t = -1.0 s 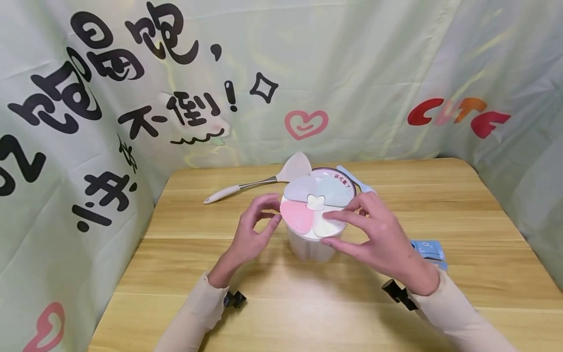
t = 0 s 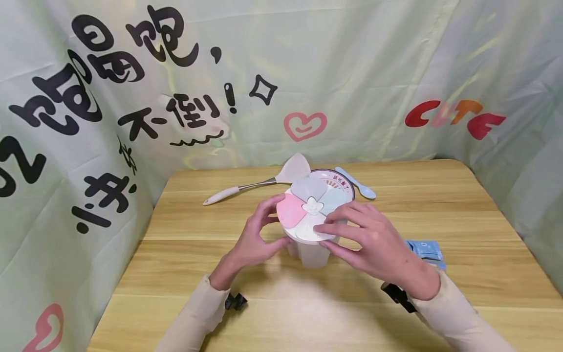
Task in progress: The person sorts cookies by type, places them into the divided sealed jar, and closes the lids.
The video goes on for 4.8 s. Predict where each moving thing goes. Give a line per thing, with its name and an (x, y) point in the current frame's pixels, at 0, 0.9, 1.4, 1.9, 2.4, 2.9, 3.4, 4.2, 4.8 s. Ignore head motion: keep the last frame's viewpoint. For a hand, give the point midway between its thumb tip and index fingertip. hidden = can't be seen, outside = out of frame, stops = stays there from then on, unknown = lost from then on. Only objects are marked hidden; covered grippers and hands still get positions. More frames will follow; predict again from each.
right hand: (323, 239) (328, 237) (331, 211) (329, 198) (359, 200) (376, 214) (388, 224) (396, 243) (394, 236)

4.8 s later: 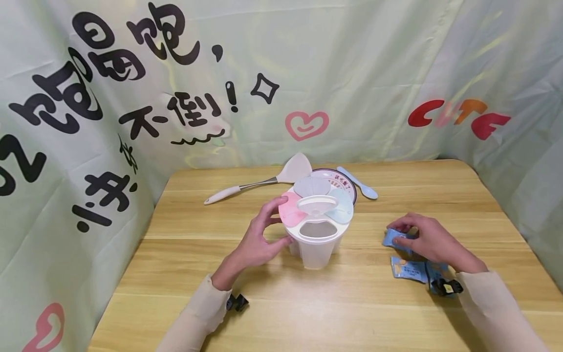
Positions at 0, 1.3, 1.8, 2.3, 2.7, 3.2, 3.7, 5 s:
blue cookie packet: (397, 240) (378, 213) (367, 209) (343, 213) (322, 223) (315, 231) (316, 231) hidden
right hand: (396, 237) (391, 218) (382, 215) (361, 219) (339, 227) (329, 233) (334, 235) (359, 234)

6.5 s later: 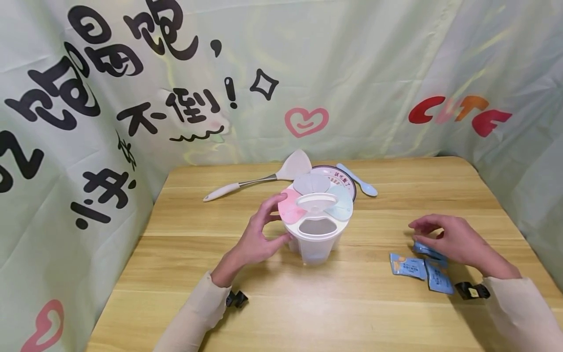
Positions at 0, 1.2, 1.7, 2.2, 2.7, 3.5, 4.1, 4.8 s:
blue cookie packet: (429, 250) (427, 246) (424, 241) (414, 229) (394, 220) (367, 217) (335, 220) (316, 217)
right hand: (418, 235) (423, 241) (419, 233) (415, 221) (398, 213) (381, 206) (350, 210) (323, 214)

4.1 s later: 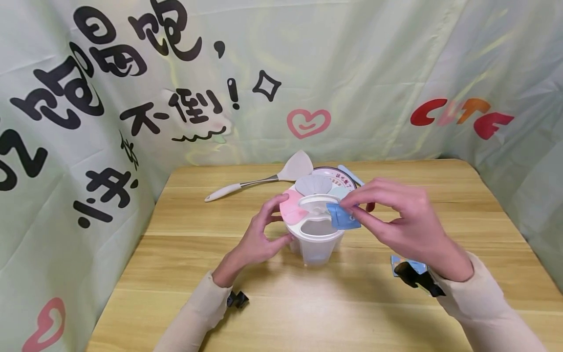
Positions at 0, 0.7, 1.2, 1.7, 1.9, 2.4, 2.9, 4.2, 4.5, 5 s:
blue cookie packet: (343, 216) (320, 217) hidden hidden hidden hidden hidden hidden hidden hidden
right hand: (353, 211) (325, 215) (333, 225) (353, 225) (364, 225) (383, 233) (392, 244) (401, 266) (406, 269) (398, 258)

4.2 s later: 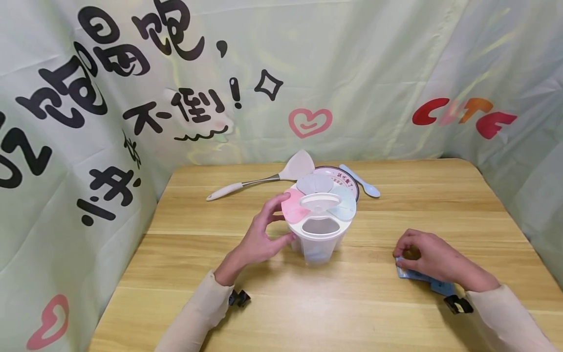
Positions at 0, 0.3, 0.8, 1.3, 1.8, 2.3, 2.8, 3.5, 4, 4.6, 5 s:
blue cookie packet: (411, 270) (411, 266) (402, 261) (391, 242) (381, 226) (374, 219) (360, 211) (332, 213) (320, 220) hidden hidden
right hand: (402, 266) (407, 268) (399, 257) (397, 234) (392, 225) (391, 220) (378, 211) (344, 218) (336, 224) (339, 230) (353, 229)

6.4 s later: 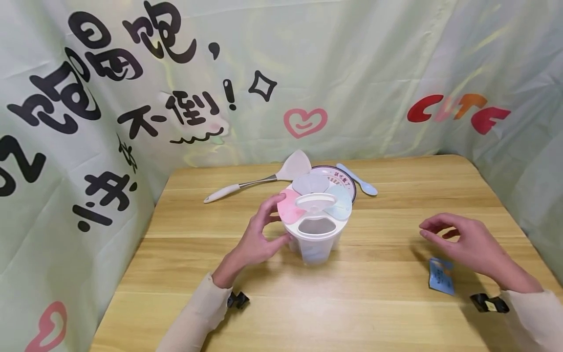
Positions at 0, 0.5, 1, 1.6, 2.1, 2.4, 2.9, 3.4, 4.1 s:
blue cookie packet: (442, 276) (442, 276) (442, 278) (442, 277) (439, 273) (432, 259) (401, 241) (377, 230) (344, 217)
right hand: (429, 233) (440, 260) (449, 270) (445, 265) (439, 255) (434, 241) (408, 222) (389, 216) (359, 212)

